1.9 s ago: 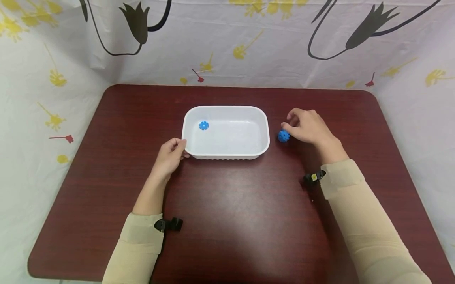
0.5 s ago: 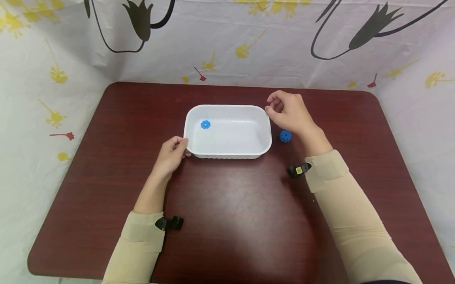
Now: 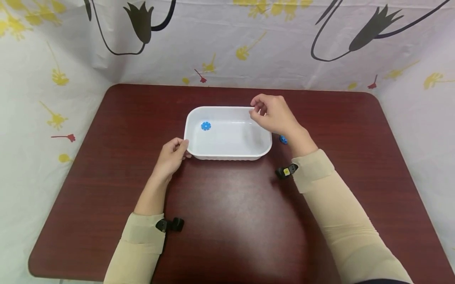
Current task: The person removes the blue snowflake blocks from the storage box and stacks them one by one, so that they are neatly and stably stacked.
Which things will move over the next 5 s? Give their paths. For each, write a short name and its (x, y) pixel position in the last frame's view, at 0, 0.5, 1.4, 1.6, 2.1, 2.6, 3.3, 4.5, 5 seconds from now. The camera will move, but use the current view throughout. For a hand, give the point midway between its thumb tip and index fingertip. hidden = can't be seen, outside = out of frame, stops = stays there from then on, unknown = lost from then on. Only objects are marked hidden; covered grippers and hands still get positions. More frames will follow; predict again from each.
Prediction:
right hand: (256, 109) (244, 113) (229, 121) (225, 121) (220, 124) (215, 124) (211, 125) (212, 132) (213, 136)

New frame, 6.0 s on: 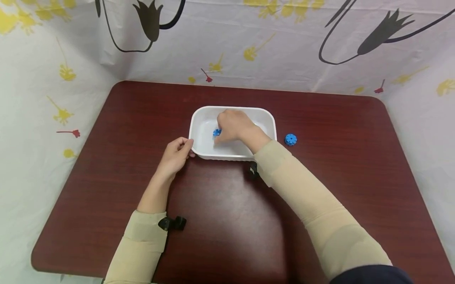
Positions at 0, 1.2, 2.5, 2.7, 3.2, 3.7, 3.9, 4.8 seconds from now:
blue snowflake block: (218, 133) (242, 128) (268, 123) (272, 122) (283, 121) (289, 127) (290, 129) (292, 136)
right hand: (225, 135) (249, 131) (274, 125) (279, 124) (291, 124) (297, 128) (298, 131) (299, 138)

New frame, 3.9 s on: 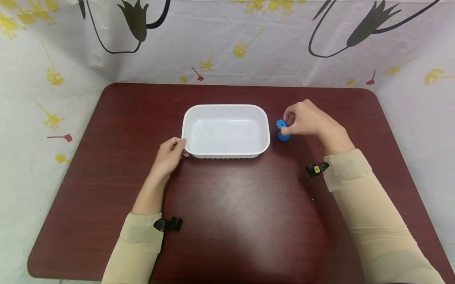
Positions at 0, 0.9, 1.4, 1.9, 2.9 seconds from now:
blue snowflake block: (282, 125) (285, 131) stops

